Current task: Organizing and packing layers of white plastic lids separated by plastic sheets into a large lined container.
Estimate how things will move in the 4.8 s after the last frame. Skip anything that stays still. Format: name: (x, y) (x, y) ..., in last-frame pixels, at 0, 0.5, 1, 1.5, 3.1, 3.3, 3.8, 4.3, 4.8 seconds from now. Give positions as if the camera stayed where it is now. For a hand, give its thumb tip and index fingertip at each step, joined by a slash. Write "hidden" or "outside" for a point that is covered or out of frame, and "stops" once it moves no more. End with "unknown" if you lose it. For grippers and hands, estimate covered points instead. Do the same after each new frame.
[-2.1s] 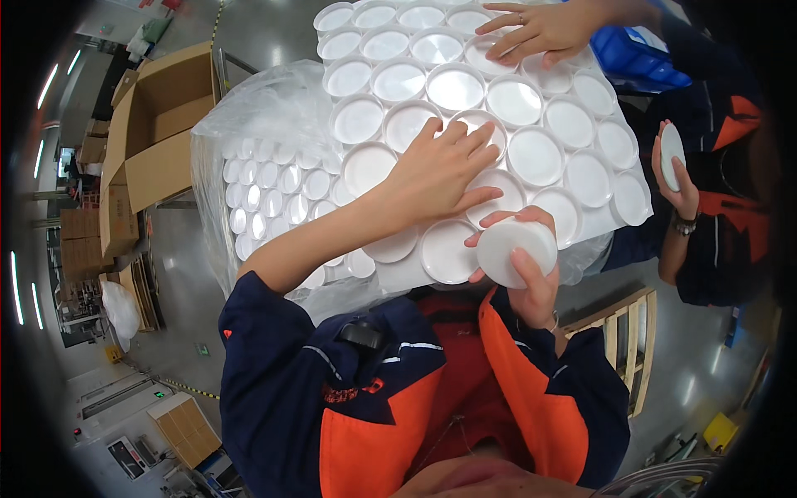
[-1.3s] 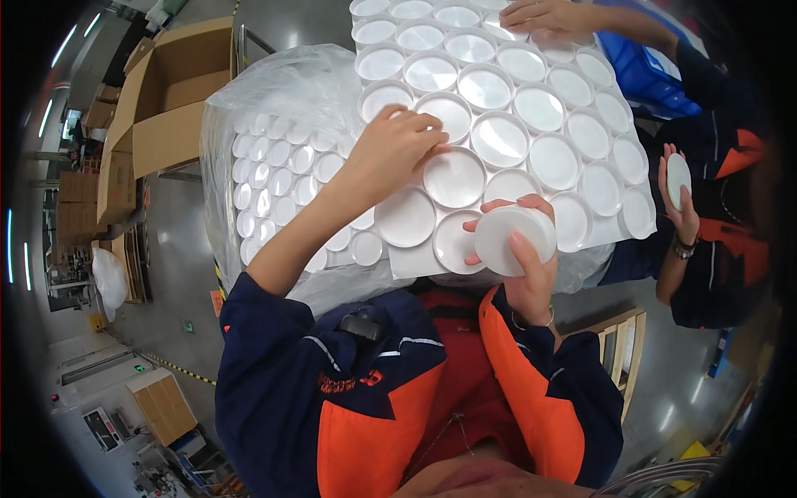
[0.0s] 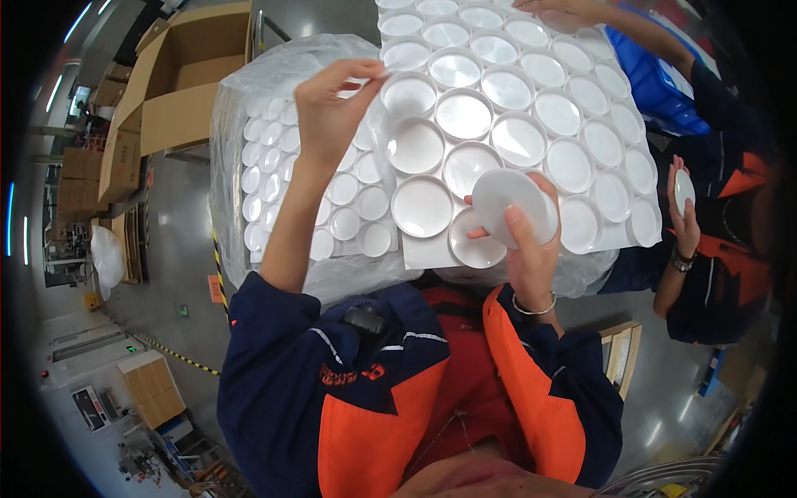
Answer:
stack of white disc liners: (513, 208) (507, 213) (513, 213) (510, 223) (500, 232) (497, 239) (500, 236) (503, 238) (504, 231)
left hand: (383, 77)/(378, 75) (396, 89)/(394, 86) (416, 75)/(411, 65) (405, 71)/(412, 59) unknown
right hand: (511, 207)/(516, 174) (505, 212)/(505, 180) (511, 214)/(511, 183) (509, 223)/(509, 188) (497, 236)/(497, 200) (496, 240)/(497, 203) (497, 240)/(498, 203) (502, 237)/(503, 198) (505, 232)/(504, 197)

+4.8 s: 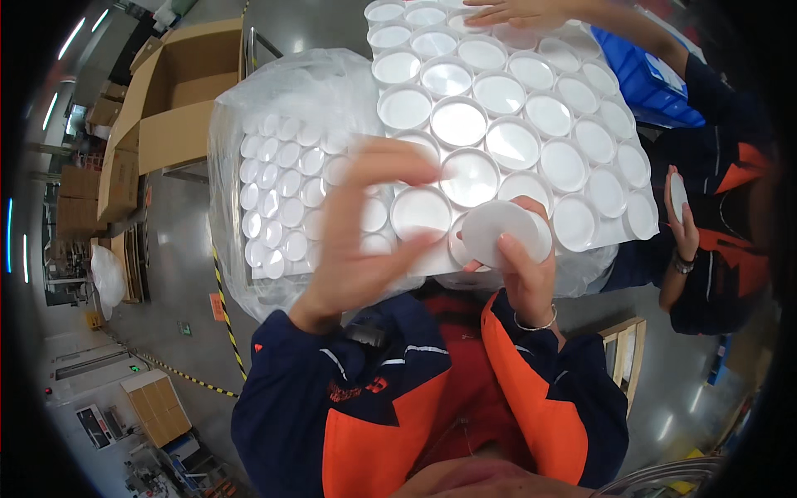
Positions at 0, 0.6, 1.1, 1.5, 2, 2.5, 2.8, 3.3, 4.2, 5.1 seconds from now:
stack of white disc liners: (506, 235) (536, 224) (528, 223) (523, 221) (523, 226) (539, 221) (526, 221) (525, 226) (528, 228) (525, 221)
thin white disc liner: hidden (515, 210) (453, 75) (456, 73) (452, 74) stops
thin white disc liner: hidden hidden hidden hidden hidden (531, 211) (479, 112) (401, 62) stops
left hand: (407, 288)/(409, 220) (494, 189)/(492, 178) (446, 84)/(445, 81) (466, 95)/(461, 79) (510, 119)/(510, 105) (521, 165)/(519, 142) (441, 113)/(437, 105) (412, 80)/(411, 67) (488, 82)/(480, 61) (383, 35)/(379, 35)
right hand: (507, 237)/(504, 201) (522, 219)/(520, 187) (527, 224)/(524, 193) (522, 223)/(519, 191) (522, 230)/(519, 197) (540, 217)/(543, 189) (527, 215)/(524, 186) (524, 221)/(522, 188) (530, 222)/(526, 190) (523, 213)/(514, 186)

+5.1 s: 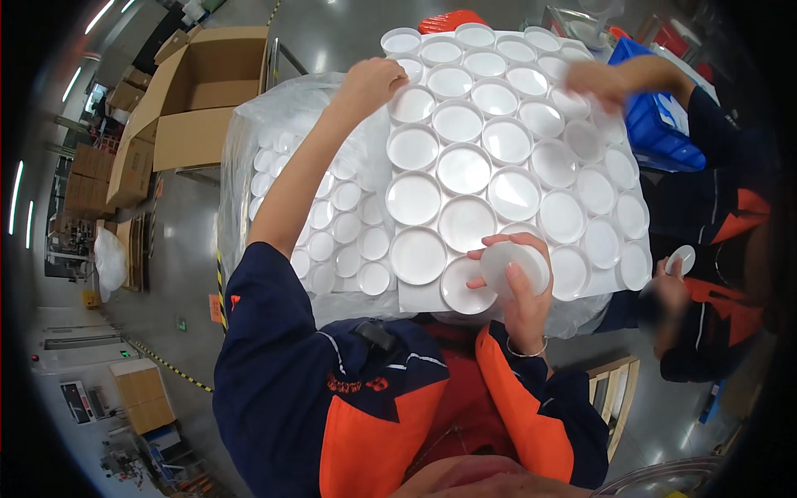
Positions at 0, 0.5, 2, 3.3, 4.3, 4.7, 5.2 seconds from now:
stack of white disc liners: (514, 270) hidden (565, 278) (675, 284) hidden hidden hidden
plastic sheet with white lids: (508, 164) (508, 164) (508, 164) (515, 170) (512, 181) stops
left hand: (400, 70)/(396, 69) (429, 82)/(418, 70) (493, 82)/(492, 63) (393, 27)/(391, 42) (368, 25)/(372, 31) (358, 2)/(357, 10) outside/(365, 2)

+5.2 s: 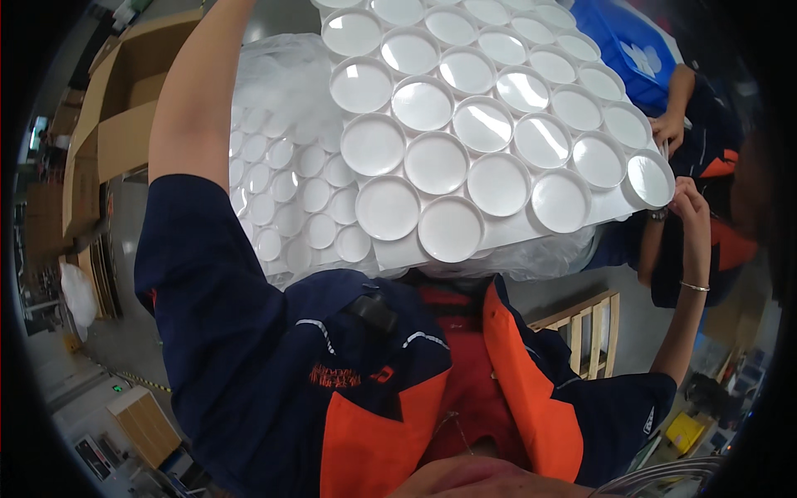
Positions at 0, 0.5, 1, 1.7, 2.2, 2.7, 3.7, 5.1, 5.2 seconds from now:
plastic sheet with white lids: (479, 112) (481, 139) (394, 241) (319, 260) (310, 268) (315, 287) (317, 297) stops
left hand: outside outside (151, 79)/(155, 86) (142, 181)/(147, 182) (162, 151)/(165, 155) (170, 124)/(174, 126) (203, 238)/(204, 229) (277, 344)/(248, 336) (290, 351)/(259, 344)
right hand: (674, 192)/(673, 202) (680, 162)/(675, 169) (580, 175)/(587, 185) (474, 253)/(482, 257) (452, 311)/(458, 316) (438, 359)/(438, 360) (442, 322)/(445, 324) (445, 307)/(440, 308) (446, 306)/(441, 306)

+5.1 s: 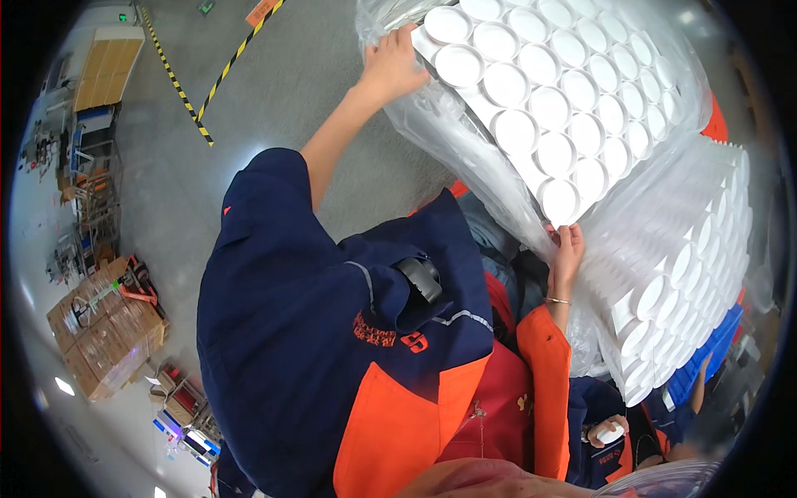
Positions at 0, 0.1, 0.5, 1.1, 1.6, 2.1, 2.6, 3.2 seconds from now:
plastic sheet with white lids: (554, 93) (554, 93) (550, 100) (547, 70) (561, 74) (572, 68) (594, 83) (589, 84)
left hand: (423, 66)/(411, 29) (427, 85)/(416, 45) (444, 110)/(454, 91) (443, 104)/(448, 76) (451, 112)/(449, 83) (641, 83)/(640, 78) (678, 80)/(690, 85) outside
right hand: (564, 223)/(557, 219) (564, 223)/(559, 218) (573, 221)/(569, 216) (570, 211)/(568, 207) (566, 219)/(578, 208) stops

